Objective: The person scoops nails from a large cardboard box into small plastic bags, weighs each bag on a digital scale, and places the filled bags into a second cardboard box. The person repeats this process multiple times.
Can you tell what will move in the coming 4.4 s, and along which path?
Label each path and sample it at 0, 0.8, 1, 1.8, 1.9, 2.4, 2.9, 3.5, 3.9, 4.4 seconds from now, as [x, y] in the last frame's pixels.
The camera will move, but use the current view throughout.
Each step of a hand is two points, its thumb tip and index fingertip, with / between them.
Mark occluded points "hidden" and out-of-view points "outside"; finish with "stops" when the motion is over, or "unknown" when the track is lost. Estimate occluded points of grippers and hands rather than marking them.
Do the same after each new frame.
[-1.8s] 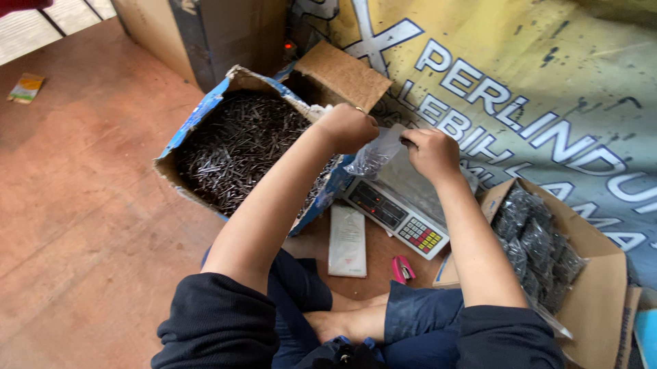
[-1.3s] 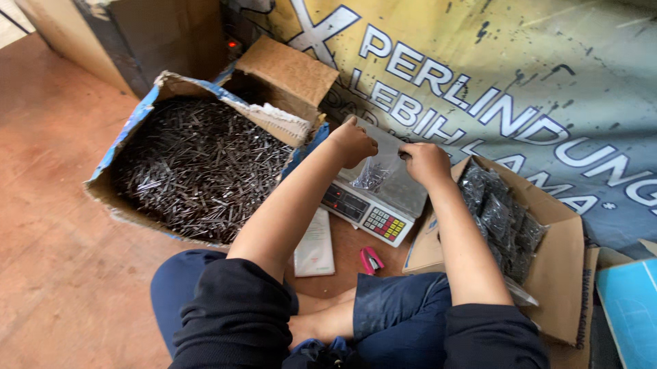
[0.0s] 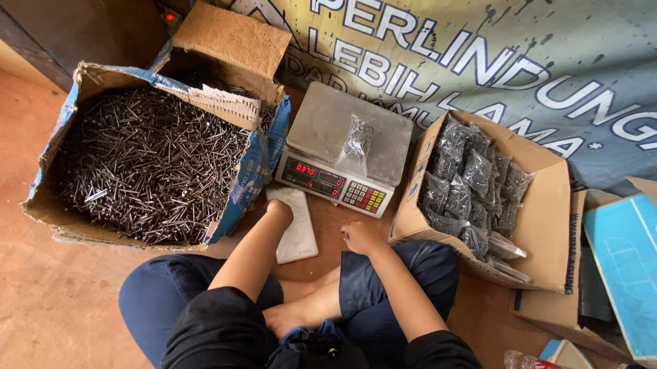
small clear plastic bag of nails: [356, 144] [356, 144] [354, 139] [350, 136] [352, 136] [210, 168] [147, 159] [146, 159] [149, 156] [151, 155]
left hand: [280, 219]/[284, 220] [325, 192]/[337, 188] [332, 175]/[349, 168] [333, 143]/[336, 145] [334, 134]/[333, 135] [195, 155]/[190, 150] [135, 149]/[141, 146] [141, 153]/[141, 149] [144, 152]/[147, 148] [145, 147]/[151, 143]
right hand: [343, 237]/[342, 234] [355, 209]/[350, 186] [360, 191]/[352, 173] [361, 147]/[360, 148] [367, 134]/[366, 136] [238, 123]/[229, 114] [188, 219]/[187, 181] [192, 222]/[184, 193] [201, 218]/[184, 194] [202, 213]/[184, 194]

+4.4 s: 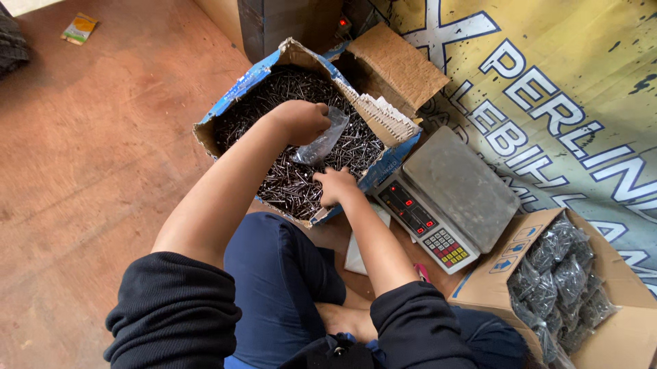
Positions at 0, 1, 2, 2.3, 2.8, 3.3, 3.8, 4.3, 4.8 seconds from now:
left hand: [323, 132]/[325, 129] [320, 135]/[322, 133] [322, 138]/[325, 135] [319, 136]/[322, 135] [320, 140]/[328, 141] [322, 143]/[325, 144] [319, 139]/[319, 140] [314, 141]/[316, 141] [314, 143]/[322, 142]
right hand: [327, 202]/[316, 178] [325, 200]/[315, 182] [327, 188]/[318, 181] [332, 182]/[322, 180] [369, 125]/[357, 118] [341, 107]/[340, 96] [342, 116]/[337, 108] [331, 123]/[331, 110] [330, 129]/[326, 126]

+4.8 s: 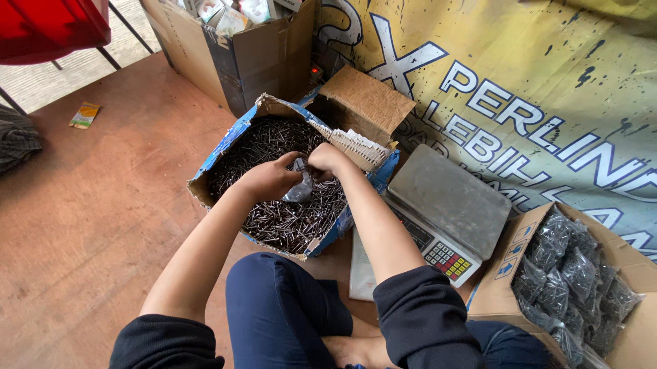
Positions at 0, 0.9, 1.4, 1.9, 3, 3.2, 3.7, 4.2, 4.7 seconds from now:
left hand: [294, 182]/[302, 180] [292, 183]/[295, 181] [291, 181]/[293, 179] [290, 174]/[290, 170] [296, 176]/[299, 173] stops
right hand: [309, 167]/[306, 165] [311, 163]/[297, 158] [324, 167]/[313, 174] [328, 205]/[323, 193] [320, 229]/[310, 217] [322, 223]/[317, 219] [340, 178]/[333, 168] [316, 158]/[307, 149] [306, 164]/[301, 152]

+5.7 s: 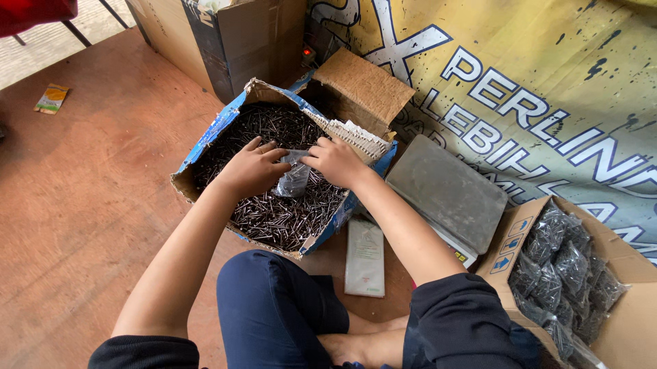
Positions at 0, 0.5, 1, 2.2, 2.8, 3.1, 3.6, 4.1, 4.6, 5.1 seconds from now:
small clear plastic bag of nails: [293, 175] [295, 179] [308, 175] [472, 187] [456, 200] [456, 200] [456, 200] [456, 200] [457, 199] [433, 201]
left hand: [281, 174]/[288, 167] [277, 173]/[287, 172] [286, 155]/[288, 158] [460, 180]/[476, 177] [408, 243]/[429, 234] [381, 278]/[400, 250] [371, 285]/[385, 255] [373, 292]/[388, 263] [422, 219]/[441, 213] [429, 177]/[423, 177]
right hand: [312, 157]/[306, 162] [320, 163]/[314, 172] [336, 150]/[320, 151] [491, 193]/[487, 193] [440, 258]/[436, 240] [418, 291]/[425, 259] [404, 294]/[408, 265] [401, 289]/[409, 261] [453, 236]/[450, 227] [461, 186]/[456, 182]

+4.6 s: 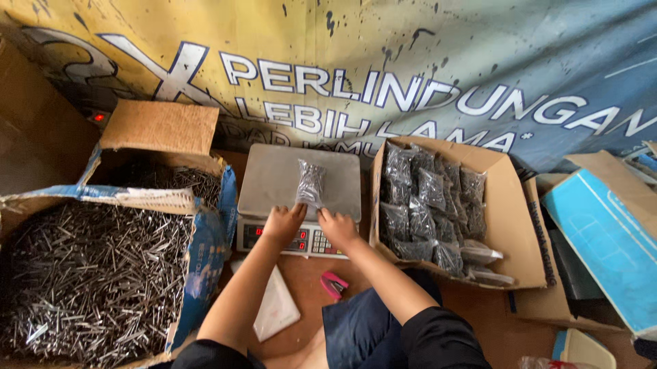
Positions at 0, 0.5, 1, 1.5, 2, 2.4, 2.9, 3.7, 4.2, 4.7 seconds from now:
small clear plastic bag of nails: [309, 186] [242, 224] [99, 286] [92, 290] [90, 287] [91, 293] [94, 290] [167, 247] [311, 182] [314, 191]
left hand: [294, 220]/[306, 205] [225, 203]/[224, 204] [90, 297]/[96, 293] [91, 306]/[97, 297] [94, 304]/[99, 297] [93, 305]/[97, 298] [93, 305]/[96, 298] [139, 242]/[137, 233] [283, 210]/[299, 192] [286, 319]/[287, 284]
right hand: [325, 221]/[318, 214] [260, 194]/[252, 193] [153, 259]/[137, 250] [162, 271]/[157, 271] [148, 242]/[136, 243] [69, 273]/[52, 277] [120, 270]/[94, 285] [198, 216]/[180, 225] [325, 192]/[326, 194] [310, 292]/[306, 291]

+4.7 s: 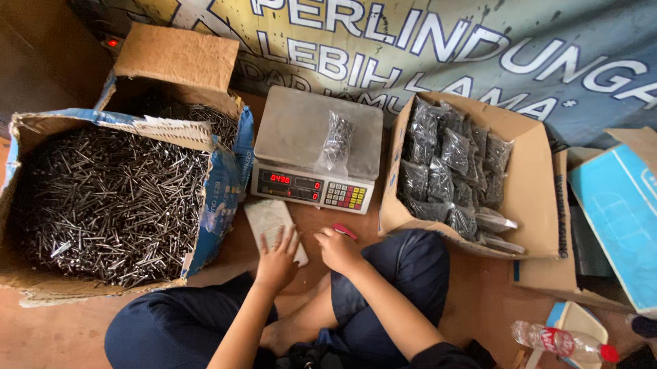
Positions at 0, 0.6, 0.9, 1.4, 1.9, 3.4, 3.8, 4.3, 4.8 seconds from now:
left hand: [296, 266]/[299, 234] [291, 269]/[290, 238] [293, 267]/[292, 237] [296, 266]/[295, 235] [320, 227]/[321, 197] [289, 269]/[277, 235] [198, 245]/[161, 218] [299, 264]/[296, 231] [293, 260]/[279, 230]
right hand: [321, 244]/[317, 242] [317, 253]/[314, 246] [325, 206]/[329, 178] [327, 182]/[329, 167] [323, 176]/[326, 167] [286, 249]/[280, 249] [191, 225]/[180, 217] [316, 241]/[313, 236] [293, 242]/[297, 240]

